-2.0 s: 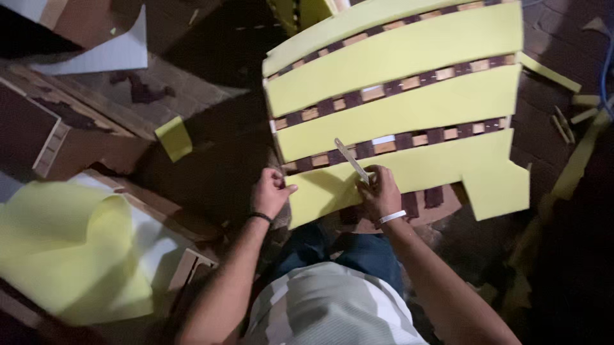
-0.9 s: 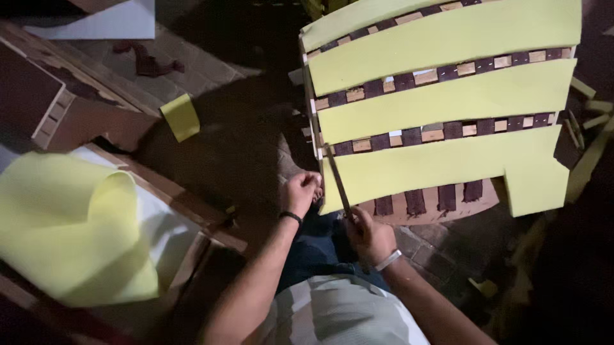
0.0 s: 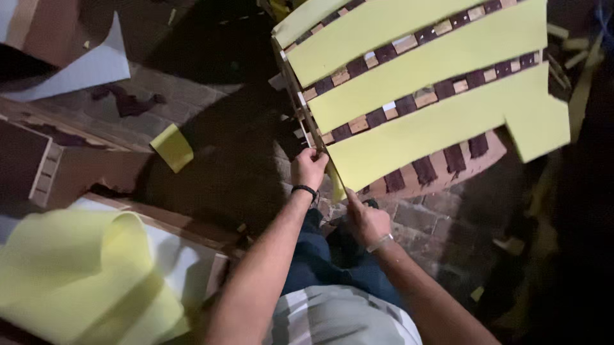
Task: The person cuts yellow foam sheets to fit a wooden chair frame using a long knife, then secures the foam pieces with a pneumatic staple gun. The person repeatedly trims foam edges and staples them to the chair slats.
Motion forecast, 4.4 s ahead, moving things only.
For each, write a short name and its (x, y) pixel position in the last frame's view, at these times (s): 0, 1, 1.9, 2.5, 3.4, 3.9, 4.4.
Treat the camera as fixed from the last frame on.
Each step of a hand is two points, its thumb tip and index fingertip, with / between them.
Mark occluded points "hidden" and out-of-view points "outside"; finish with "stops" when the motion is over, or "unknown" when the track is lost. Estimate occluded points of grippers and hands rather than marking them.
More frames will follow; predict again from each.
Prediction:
long knife: (340, 178) (485, 241) (550, 167) (539, 182) (555, 163) (586, 148) outside
angular yellow foam offcut: (559, 123) (559, 123) (559, 123) (559, 123) (503, 185) (516, 203) hidden
left hand: (325, 154)/(319, 156) (333, 198)/(337, 179) (534, 176)/(541, 145) (535, 170)/(539, 139) (526, 171)/(529, 140) (526, 171)/(528, 140) (468, 198)/(461, 170)
right hand: (351, 220)/(351, 194) (475, 278)/(482, 269) (546, 204)/(554, 185) (537, 219)/(546, 198) (555, 203)/(559, 192) (577, 182)/(583, 178) (595, 172)/(603, 153)

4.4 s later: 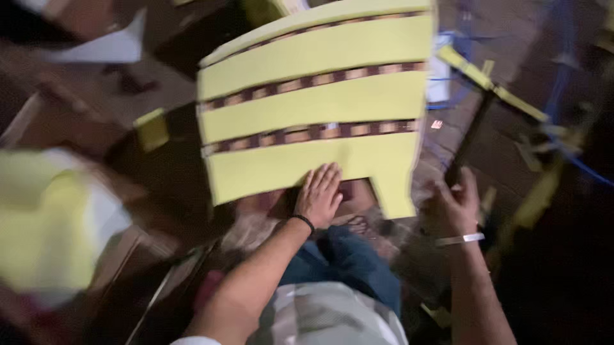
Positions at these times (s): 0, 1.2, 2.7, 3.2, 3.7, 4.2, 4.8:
long knife: (470, 139) (256, 155) (340, 145) (361, 146) (383, 147) (405, 147) (471, 142)
tapered yellow foam strip: hidden (267, 157) (250, 184) (242, 182) (241, 183) (367, 209) (431, 200)
left hand: (338, 195)/(336, 169) (237, 165)/(234, 168) (198, 208)/(196, 210) (177, 217)/(174, 218) (190, 201)/(181, 199) (339, 193)/(345, 188) (320, 187)/(319, 169)
right hand: (439, 188)/(452, 173) (290, 147)/(286, 147) (370, 140)/(365, 140) (411, 139)/(398, 135) (488, 159)/(493, 152) (388, 187)/(373, 189) (467, 187)/(476, 186)

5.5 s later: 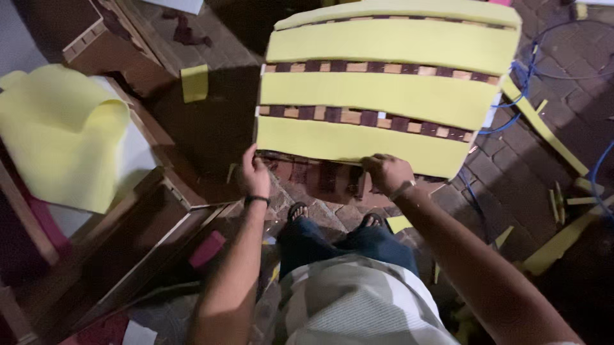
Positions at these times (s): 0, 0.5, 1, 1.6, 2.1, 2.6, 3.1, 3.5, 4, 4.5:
long knife: (321, 159) (318, 150) (312, 156) (316, 159) (379, 166) (403, 172) (400, 174) (438, 184) (487, 198) hidden
tapered yellow foam strip: (449, 230) (432, 218) (432, 218) (432, 218) (432, 218) (432, 218) (432, 218) (432, 218) (432, 218) hidden
thin yellow foam strip: hidden (321, 154) (318, 160) (321, 163) (312, 161) (311, 166) (300, 179) (290, 217) (364, 210) (443, 268)
left hand: (257, 158)/(255, 145) (271, 154)/(270, 153) (279, 154)/(275, 156) (274, 155)/(272, 159) (254, 159)/(253, 161) (236, 165)/(244, 165) (216, 176)/(220, 179) (234, 174)/(243, 176) (375, 213)/(368, 211) (465, 271)/(474, 265)
right hand: (371, 165)/(363, 161) (358, 162)/(353, 157) (359, 165)/(352, 160) (367, 166)/(361, 163) (425, 174)/(416, 168) (445, 177)/(439, 175) (450, 183)/(442, 177) (487, 207)/(483, 199) (471, 252)/(482, 244) (490, 257)/(488, 250)

